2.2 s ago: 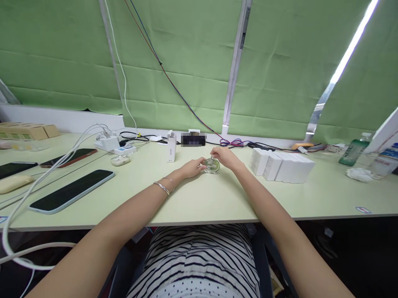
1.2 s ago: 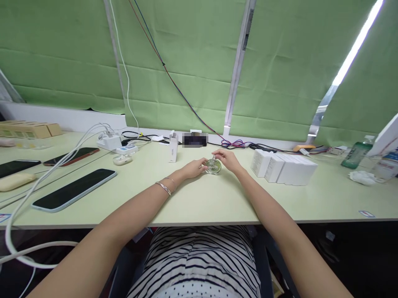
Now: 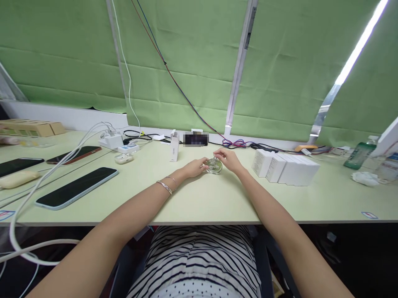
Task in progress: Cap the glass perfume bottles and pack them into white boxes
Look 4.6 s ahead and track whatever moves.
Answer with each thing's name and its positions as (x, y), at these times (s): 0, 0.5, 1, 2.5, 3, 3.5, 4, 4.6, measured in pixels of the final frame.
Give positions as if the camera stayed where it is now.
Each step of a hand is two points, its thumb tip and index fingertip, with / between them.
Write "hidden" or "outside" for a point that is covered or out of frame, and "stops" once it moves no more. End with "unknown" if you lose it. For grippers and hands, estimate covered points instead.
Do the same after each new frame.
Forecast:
round glass perfume bottle: (215, 166) (215, 165) (214, 165) (214, 166) (215, 165) (213, 166) (206, 169) (207, 167)
silver perfume cap: hidden hidden hidden hidden hidden (201, 164) (205, 153) (208, 154)
left hand: (208, 167)/(210, 163) (208, 167)/(210, 163) (208, 167)/(210, 163) (208, 167)/(210, 164) (208, 167)/(210, 164) (203, 168)/(205, 158) (209, 155)/(207, 149) (210, 163)/(209, 151)
right hand: (217, 155)/(213, 154) (218, 156)/(212, 155) (218, 156)/(213, 156) (217, 156)/(213, 156) (218, 156)/(214, 154) (214, 168)/(215, 159) (207, 170)/(206, 163) (210, 168)/(209, 148)

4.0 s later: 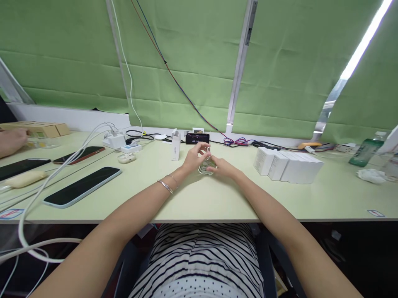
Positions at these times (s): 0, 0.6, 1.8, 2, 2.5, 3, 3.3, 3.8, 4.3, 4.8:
round glass perfume bottle: (207, 167) (208, 165) (219, 161) (220, 161) (227, 152) (217, 143) (219, 142) (218, 151) (219, 152) hidden
silver perfume cap: (206, 151) (209, 153) (222, 152) (223, 152) (232, 144) (229, 138) (229, 136) (223, 141) (222, 145) hidden
white perfume box: (176, 146) (176, 146) (204, 150) (207, 152) (206, 154) (216, 162) stops
left hand: (210, 153)/(208, 147) (211, 162)/(210, 150) (200, 156)/(194, 143) (204, 154)/(196, 138) (201, 152)/(201, 145) (209, 158)/(212, 156) (211, 159)/(214, 155) (213, 161)/(215, 149) (211, 158)/(214, 150) (211, 158)/(213, 154)
right hand: (208, 169)/(208, 162) (211, 166)/(209, 147) (222, 161)/(221, 148) (223, 161)/(222, 148) (230, 152)/(232, 139) (224, 146)/(234, 132) (225, 145)/(232, 130) (222, 151)/(223, 134) (217, 157)/(219, 139) (217, 156)/(217, 145)

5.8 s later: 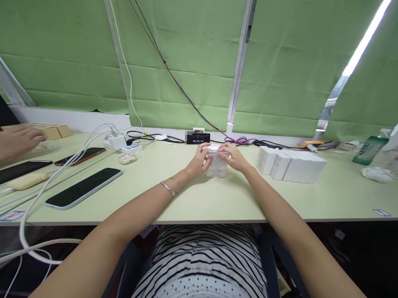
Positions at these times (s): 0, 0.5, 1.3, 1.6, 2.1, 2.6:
left hand: (212, 158)/(216, 154) (213, 158)/(212, 149) (212, 158)/(214, 153) (212, 158)/(214, 151) (208, 149)/(207, 145) (208, 151)/(210, 151)
right hand: (218, 154)/(215, 154) (223, 149)/(222, 143) (226, 146)/(225, 142) (227, 144)/(225, 139) (226, 152)/(223, 152) (227, 153)/(224, 153)

